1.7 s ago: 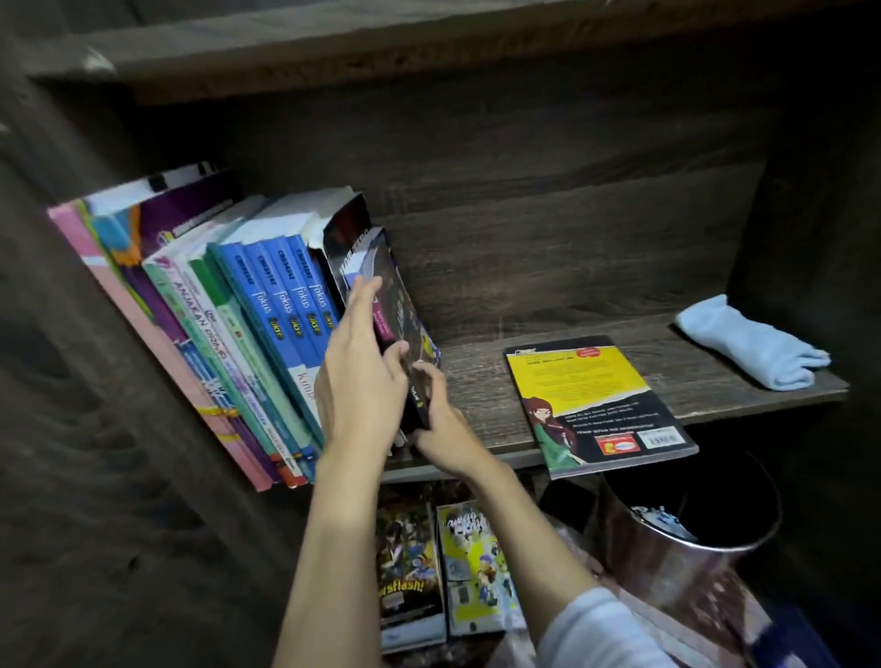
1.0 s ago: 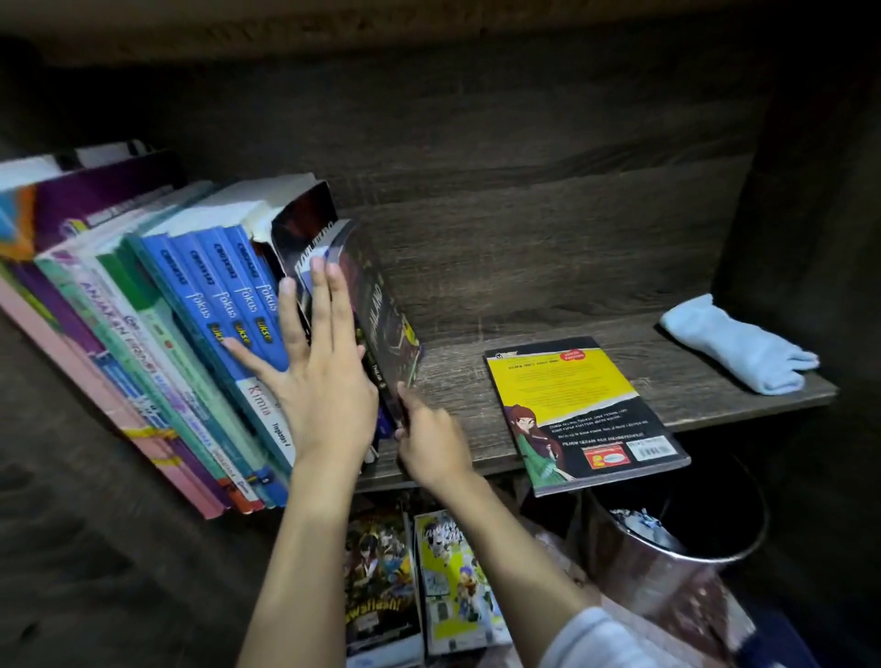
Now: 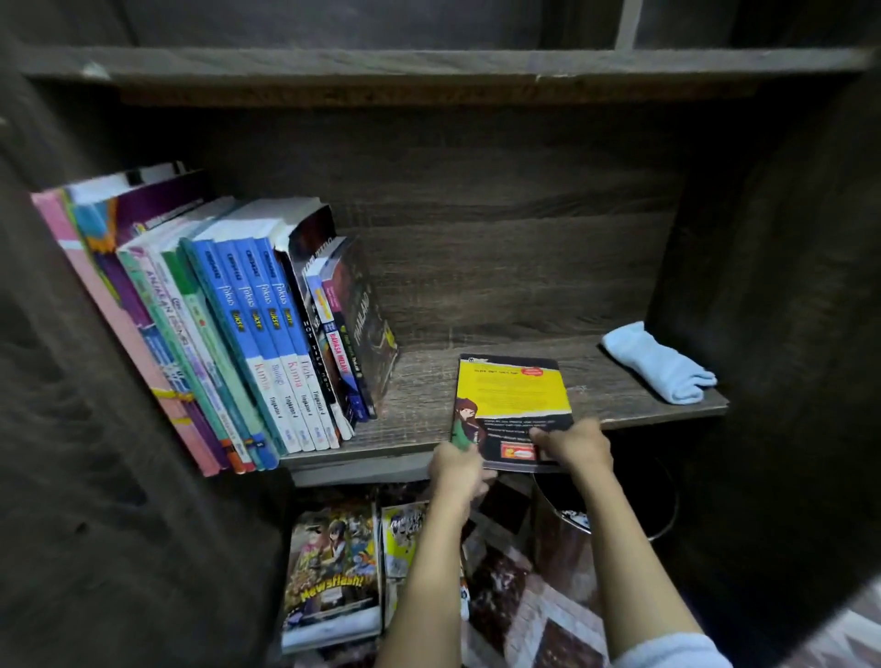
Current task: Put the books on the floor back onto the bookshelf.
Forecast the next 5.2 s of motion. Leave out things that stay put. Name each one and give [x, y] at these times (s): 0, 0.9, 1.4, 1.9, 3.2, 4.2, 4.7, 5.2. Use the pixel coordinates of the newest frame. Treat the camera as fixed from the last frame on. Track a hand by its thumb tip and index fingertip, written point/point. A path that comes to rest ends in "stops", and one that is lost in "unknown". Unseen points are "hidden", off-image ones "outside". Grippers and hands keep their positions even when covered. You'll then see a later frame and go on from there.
yellow and black book: [512, 410] [424, 313] [365, 342] [363, 342] [371, 322] [370, 317] [365, 317] [370, 328]
left hand: [469, 446]/[475, 445] [382, 279]/[359, 250] [367, 338]/[348, 271] [351, 343]/[334, 283] [356, 337]/[325, 271] [356, 340]/[326, 276] [349, 349]/[325, 284] [311, 511]/[312, 501]
right hand: [529, 433]/[572, 432] [448, 367]/[462, 340] [370, 416]/[375, 367] [374, 437]/[381, 404] [388, 436]/[383, 379] [376, 357]/[382, 350] [388, 366]/[395, 363] [413, 494]/[417, 499]

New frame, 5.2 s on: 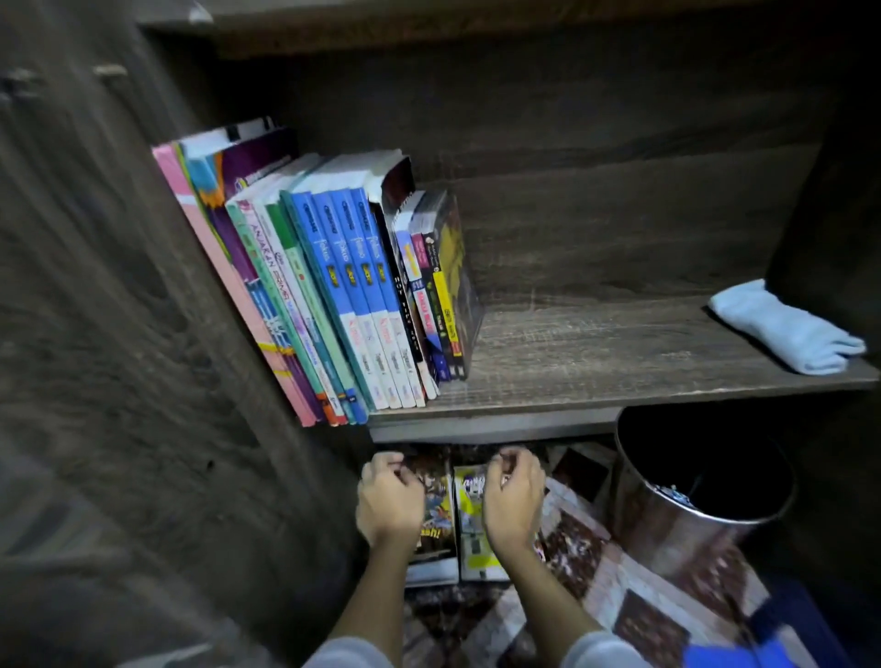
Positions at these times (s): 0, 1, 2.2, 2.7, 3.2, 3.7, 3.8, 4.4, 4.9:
Newsflash comic with green back cover: [432, 512] [413, 509] [461, 497] [556, 543] [636, 455] [596, 389] [593, 384] [595, 371] [610, 362]
pink and grey WOW Grafik book: hidden hidden [466, 535] [541, 590] [593, 522] [597, 456] [598, 454] [575, 431] [587, 421]
green-spined book with colourful thumbnails on back: hidden hidden [467, 550] [535, 614] [587, 548] [597, 474] [600, 471] [572, 450] [585, 438]
left hand: [397, 467]/[398, 457] [394, 547]/[386, 569] [434, 498]/[420, 513] [500, 517]/[492, 542] [547, 444]/[539, 472] [550, 402]/[545, 428] [555, 401]/[546, 427] [552, 384]/[547, 398] [567, 371]/[576, 390]
right hand: [497, 457]/[500, 462] [432, 541]/[445, 554] [488, 511]/[491, 513] [591, 568]/[593, 580] [661, 472]/[679, 518] [634, 410]/[636, 425] [632, 407]/[639, 422] [594, 483]/[599, 389] [616, 431]/[599, 395]

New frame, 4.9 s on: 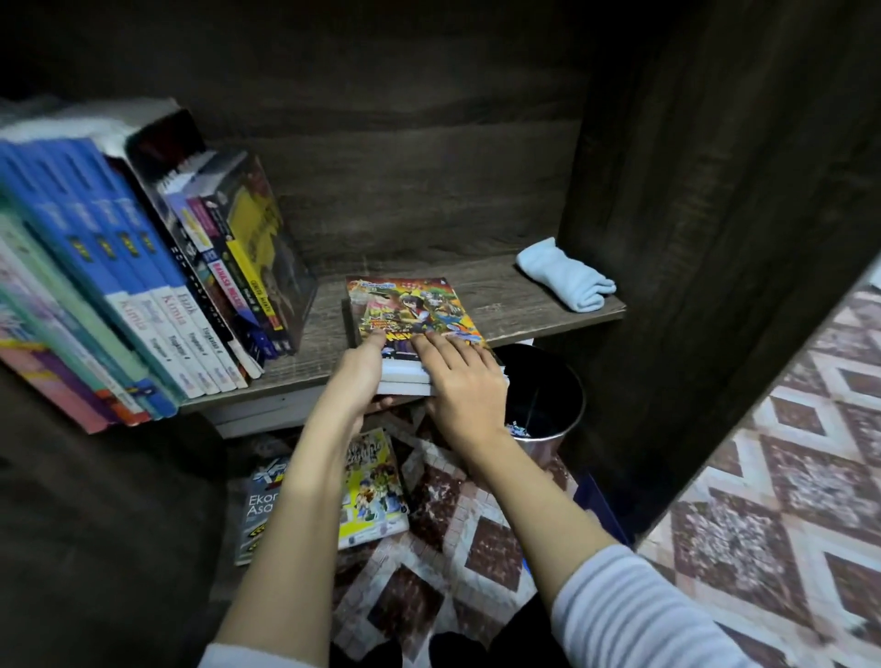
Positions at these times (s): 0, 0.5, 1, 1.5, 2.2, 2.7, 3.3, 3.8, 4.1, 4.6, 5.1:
Newsflash comic with green back cover: [410, 314] [436, 214] hidden hidden hidden hidden hidden hidden hidden hidden hidden
pink and grey WOW Grafik book: [403, 372] [435, 235] hidden hidden hidden hidden [448, 319] stops
green-spined book with colourful thumbnails on back: [403, 388] [415, 285] [446, 322] [440, 316] [430, 316] [429, 286] [328, 259] [263, 254] [267, 259] [269, 251] [275, 247]
left hand: [381, 328]/[395, 346] [350, 269]/[365, 311] [402, 335]/[409, 352] [407, 334]/[405, 349] [403, 334]/[383, 345] [370, 315]/[361, 300] [282, 217]/[273, 182] [287, 257]/[229, 178] [275, 253]/[219, 177] [273, 269]/[199, 168] [265, 266]/[202, 171]
right hand: [426, 377]/[414, 347] [422, 303]/[443, 303] [443, 334]/[463, 348] [448, 320]/[533, 343] [436, 323]/[493, 324] [425, 316]/[460, 309] [345, 326]/[367, 311] [300, 345]/[297, 294] [309, 374]/[292, 299] [280, 363]/[300, 312] [295, 347]/[301, 300]

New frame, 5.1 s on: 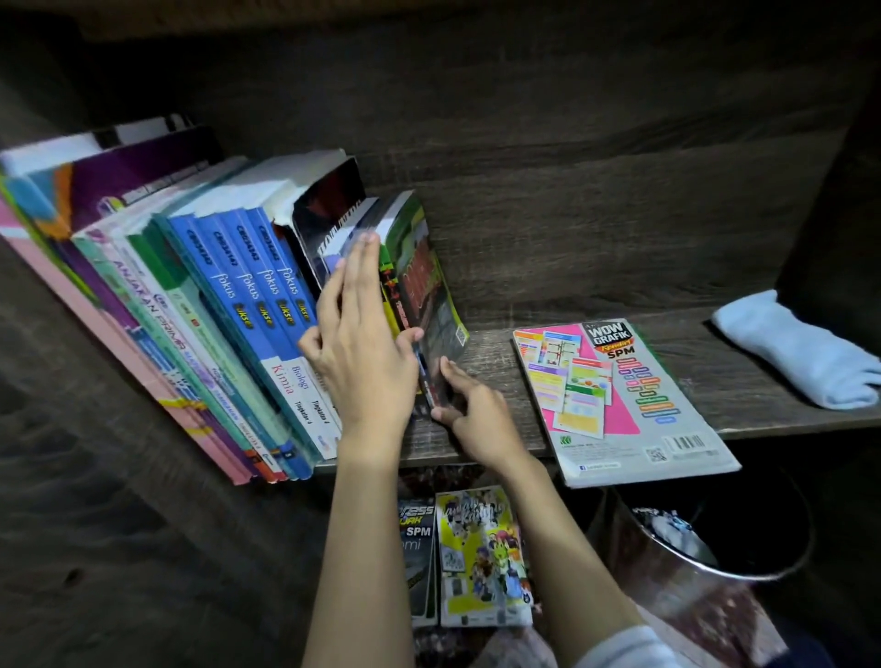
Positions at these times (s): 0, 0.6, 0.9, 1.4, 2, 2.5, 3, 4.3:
pink and grey WOW Grafik book: [617, 399] [617, 399] [617, 399] [592, 395] [580, 393] [480, 306] [436, 317] [447, 284]
left hand: [414, 329]/[365, 232] [402, 312]/[361, 236] [423, 316]/[396, 279] [567, 427]/[543, 455] [512, 423]/[512, 409] [418, 279]/[395, 244] [432, 295]/[421, 236] [403, 297]/[369, 197]
right hand: [432, 412]/[442, 357] [458, 401]/[445, 362] [555, 374]/[538, 351] [628, 415]/[672, 404] [606, 427]/[619, 383] [497, 385]/[510, 308] [448, 419]/[441, 350] [436, 412]/[454, 354]

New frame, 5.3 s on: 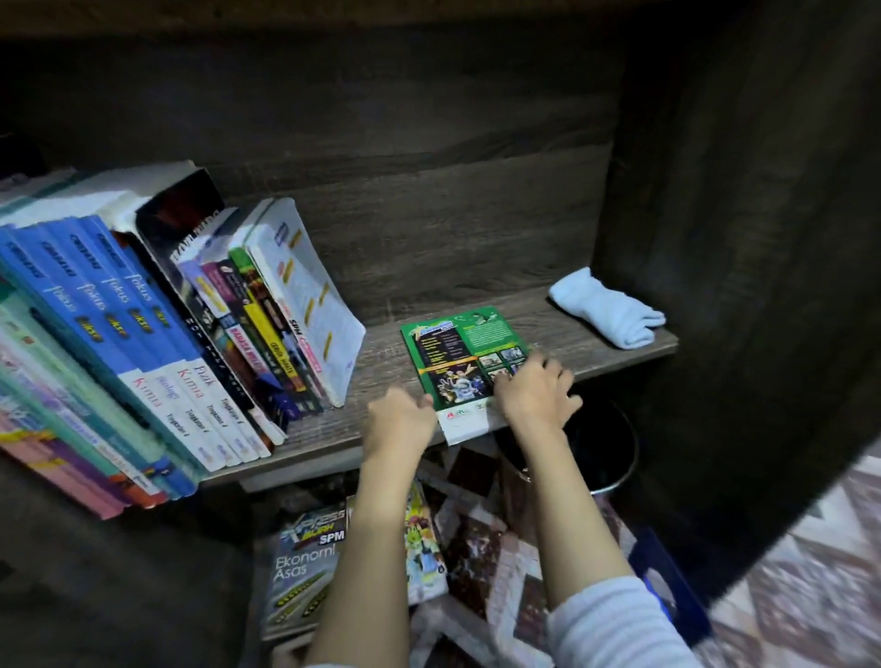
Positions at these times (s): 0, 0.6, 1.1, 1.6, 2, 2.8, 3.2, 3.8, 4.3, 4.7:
dark book with maroon-topped spine: [255, 335] [255, 335] [255, 335] [255, 335] [255, 335] [255, 335] [255, 335] [255, 335] [255, 335] [230, 297]
Newsflash comic with green back cover: [471, 366] [463, 361] [391, 290] [293, 301] [300, 314] [304, 281] [305, 279] [286, 283] stops
left hand: [425, 392]/[411, 408] [390, 392]/[408, 394] [309, 277]/[301, 250] [275, 278]/[261, 217] [262, 290]/[261, 233] [271, 277]/[219, 231] [268, 275]/[238, 234] [208, 313]/[209, 261] [244, 338]/[203, 258] [241, 331]/[210, 282]
right hand: [507, 370]/[539, 354] [486, 371]/[488, 357] [414, 326]/[421, 281] [341, 390]/[316, 335] [327, 423]/[323, 344] [334, 398]/[333, 336] [331, 394]/[332, 330] [334, 393]/[333, 327] [334, 391]/[338, 332] [333, 390]/[339, 332]

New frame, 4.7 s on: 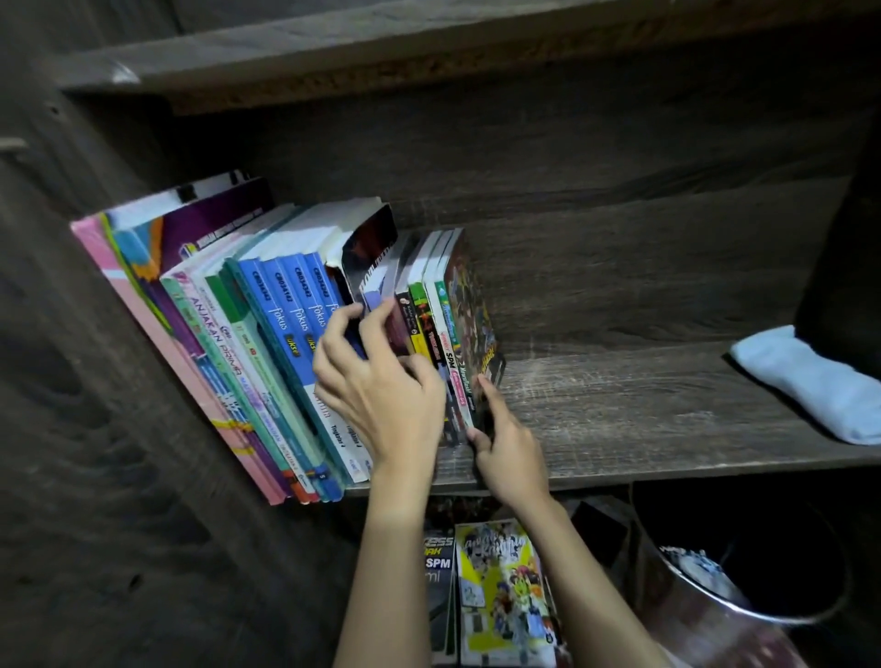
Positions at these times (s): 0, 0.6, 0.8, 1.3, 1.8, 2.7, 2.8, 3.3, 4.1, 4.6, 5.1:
dark book with maroon-topped spine: [396, 324] [388, 348] [390, 357] [394, 398] [396, 460] [478, 344] [475, 334] [481, 325] [464, 333] stops
yellow and black book: [417, 335] [417, 335] [417, 335] [417, 335] hidden hidden hidden hidden hidden [406, 331] [411, 395]
left hand: [406, 360]/[387, 312] [397, 347]/[353, 314] [403, 362]/[366, 342] [402, 375]/[373, 329] [416, 408]/[396, 294] [487, 353]/[464, 277] [485, 349]/[449, 274] [474, 325]/[404, 266] [405, 360]/[389, 256] [417, 338]/[393, 289] [384, 338]/[357, 299]
right hand: [471, 424]/[484, 366] [473, 426]/[484, 367] [472, 426]/[482, 366] [391, 504]/[414, 413] [403, 567]/[425, 448] [483, 438]/[480, 357] [481, 434]/[480, 355] [482, 426]/[475, 358] [472, 417]/[467, 357] [444, 413]/[476, 356] [445, 411]/[479, 357]

